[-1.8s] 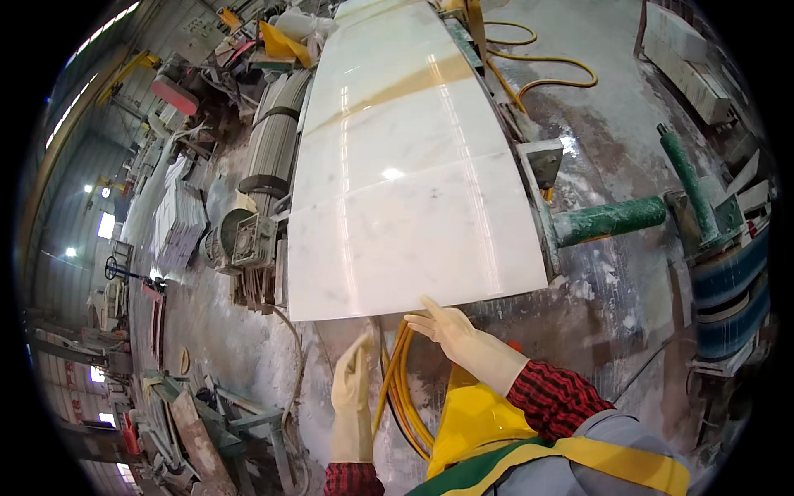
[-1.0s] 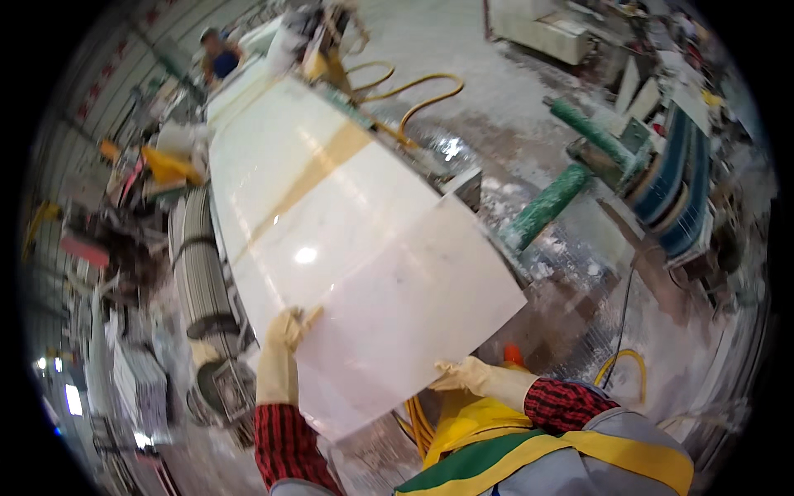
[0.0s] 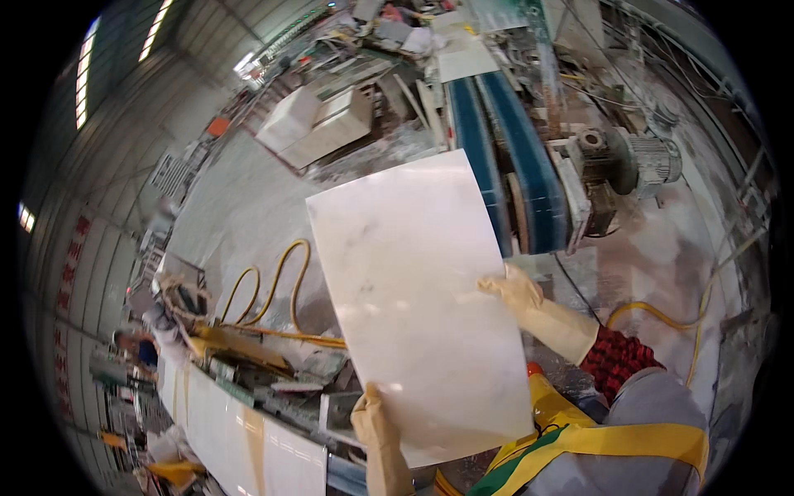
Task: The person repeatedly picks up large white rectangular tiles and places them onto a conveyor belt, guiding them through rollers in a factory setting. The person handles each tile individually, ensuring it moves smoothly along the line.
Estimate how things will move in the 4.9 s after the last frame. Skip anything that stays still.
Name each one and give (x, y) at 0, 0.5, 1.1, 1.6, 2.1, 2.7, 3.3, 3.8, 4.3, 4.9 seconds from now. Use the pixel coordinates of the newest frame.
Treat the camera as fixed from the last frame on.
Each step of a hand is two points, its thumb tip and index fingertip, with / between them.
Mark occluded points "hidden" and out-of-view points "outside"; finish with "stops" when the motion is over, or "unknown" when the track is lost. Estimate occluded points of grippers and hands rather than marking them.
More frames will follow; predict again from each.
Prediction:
white marble tile with grey flecks: (422, 304) (516, 277) (512, 240) (500, 180) (495, 141) (486, 120) (479, 95) (476, 90) (472, 99) (472, 99)
left hand: (367, 382)/(386, 390) (463, 312)/(463, 328) (466, 291)/(474, 303) (459, 290)/(470, 270) (509, 247)/(506, 219) (496, 205)/(495, 183) (489, 161)/(488, 143) (486, 150)/(486, 133) (492, 192)/(492, 173) (360, 367)/(349, 358)
right hand: (477, 281)/(481, 278) (555, 242)/(564, 246) (583, 319)/(576, 325) (567, 259)/(565, 258) (540, 242)/(536, 214) (527, 208)/(520, 184) (516, 161)/(507, 141) (512, 148)/(503, 129) (511, 171)/(509, 156) (527, 300)/(523, 293)

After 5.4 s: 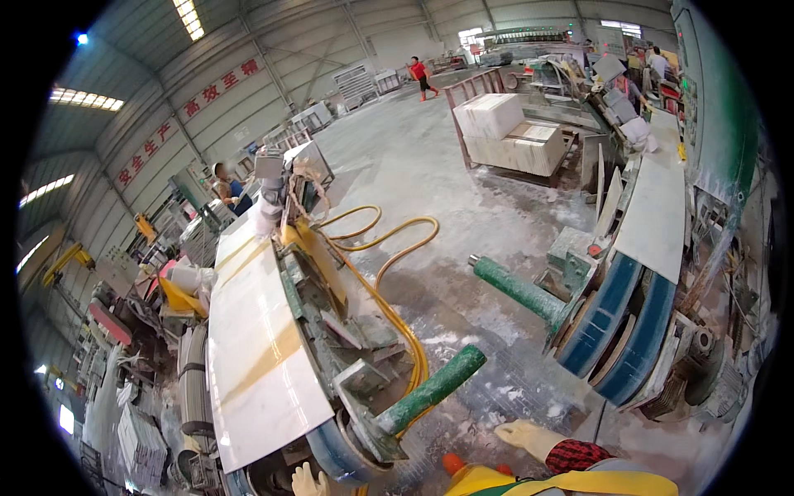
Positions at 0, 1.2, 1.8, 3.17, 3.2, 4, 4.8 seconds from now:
left hand: (322, 472)/(305, 462) (262, 460)/(250, 449) (256, 455)/(245, 444) (253, 447)/(244, 436) stops
right hand: (495, 434)/(493, 431) (337, 415)/(333, 401) (311, 374)/(310, 355) (348, 428)/(347, 412) (349, 428)/(348, 412) stops

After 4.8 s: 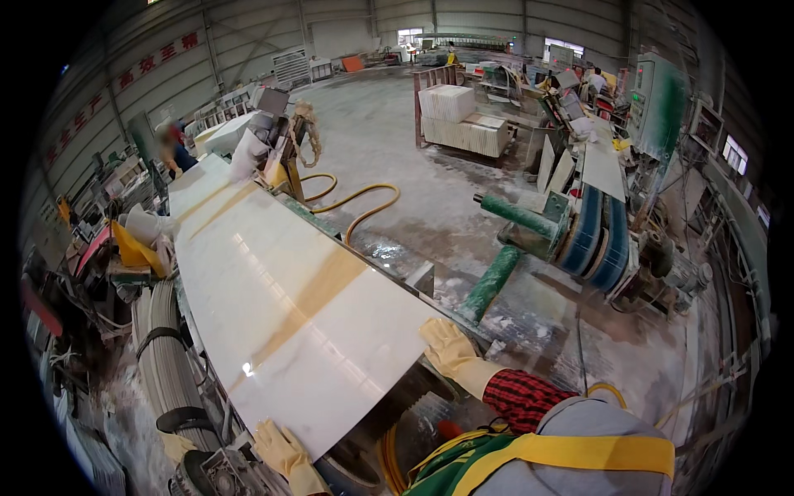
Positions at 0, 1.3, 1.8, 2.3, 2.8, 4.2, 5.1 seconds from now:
white polished marble tile: (337, 363) (337, 363) (338, 370) (368, 395) (373, 394) (375, 403) (405, 387)
left hand: (283, 430)/(268, 422) (288, 448)/(270, 435) (302, 470)/(284, 459) outside/(321, 487) (312, 475)/(299, 462) outside/(306, 487) (310, 433)/(294, 430)
right hand: (427, 350)/(422, 330) (428, 362)/(428, 344) (374, 384)/(368, 387) (413, 410)/(408, 413) (423, 415)/(418, 425) (424, 422)/(421, 430) (432, 434)/(420, 439)

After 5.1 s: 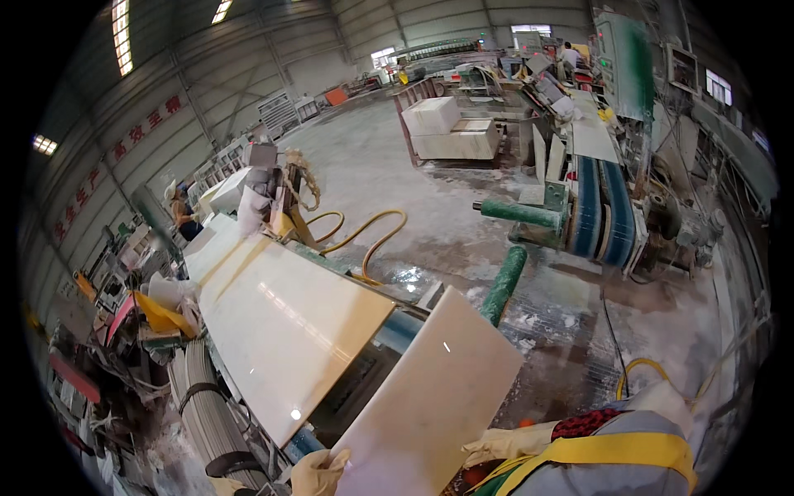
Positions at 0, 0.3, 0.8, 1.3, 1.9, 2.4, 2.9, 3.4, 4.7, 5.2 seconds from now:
white polished marble tile: (428, 403) (453, 332) (560, 230) (597, 255) (598, 219) (599, 201) (602, 182) (600, 179) (594, 173) (594, 173)
left hand: (346, 458)/(331, 458) (358, 409)/(345, 410) (506, 265)/(508, 282) (554, 269)/(548, 285) (563, 245)/(558, 260) (562, 263)/(555, 273) (569, 236)/(573, 248) (571, 226)/(576, 235) (562, 215)/(566, 228) (405, 327)/(393, 328)
right hand: (467, 443)/(456, 450) (490, 377)/(479, 373) (587, 236)/(583, 235) (618, 263)/(616, 269) (625, 256)/(626, 244) (625, 273)/(620, 281) (626, 256)/(612, 269) (624, 245)/(611, 257) (617, 230)/(606, 240) (570, 261)/(566, 280)

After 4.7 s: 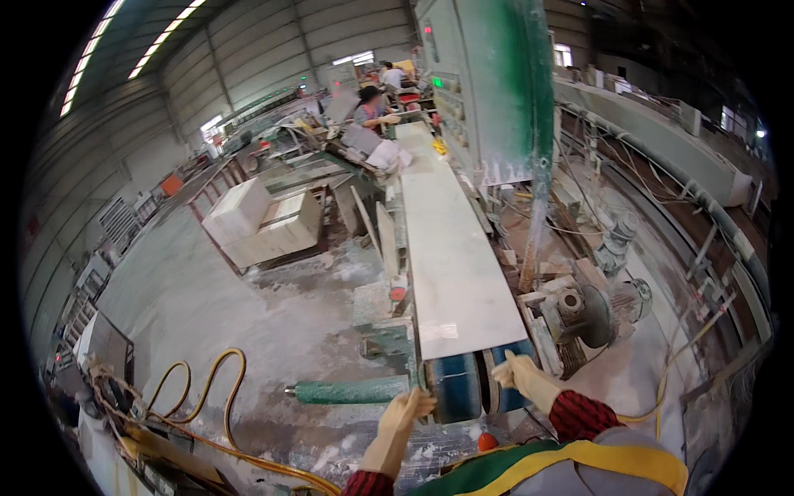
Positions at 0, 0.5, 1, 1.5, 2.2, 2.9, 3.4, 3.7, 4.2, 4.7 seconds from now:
left hand: (415, 386)/(427, 393) outside outside outside unknown
right hand: (507, 350)/(493, 372) (448, 429)/(452, 454) outside outside outside outside outside outside stops

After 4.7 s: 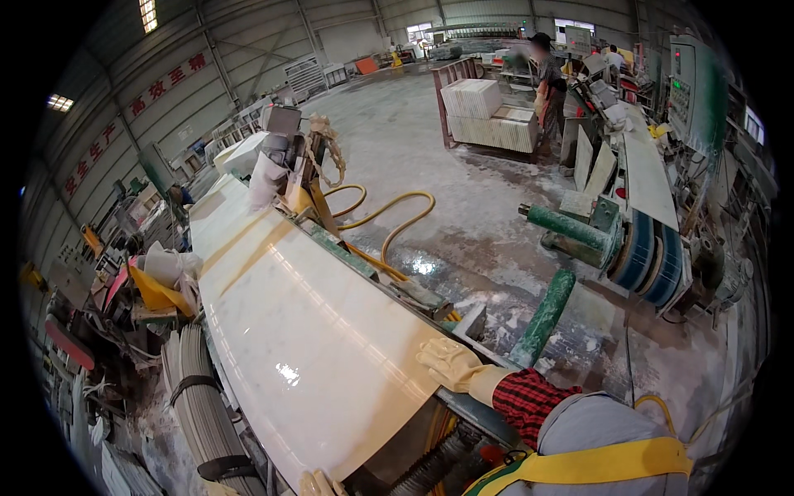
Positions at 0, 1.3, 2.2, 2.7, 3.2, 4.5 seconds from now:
left hand: (335, 482)/(318, 472) (339, 486)/(321, 476) (341, 489)/(324, 479) (342, 490)/(325, 480) (347, 495)/(328, 487) (351, 492)/(334, 484)
right hand: (434, 371)/(423, 359) (439, 373)/(429, 363) (442, 377)/(431, 364) (445, 377)/(436, 366) (442, 380)/(433, 369) (450, 376)/(440, 365)

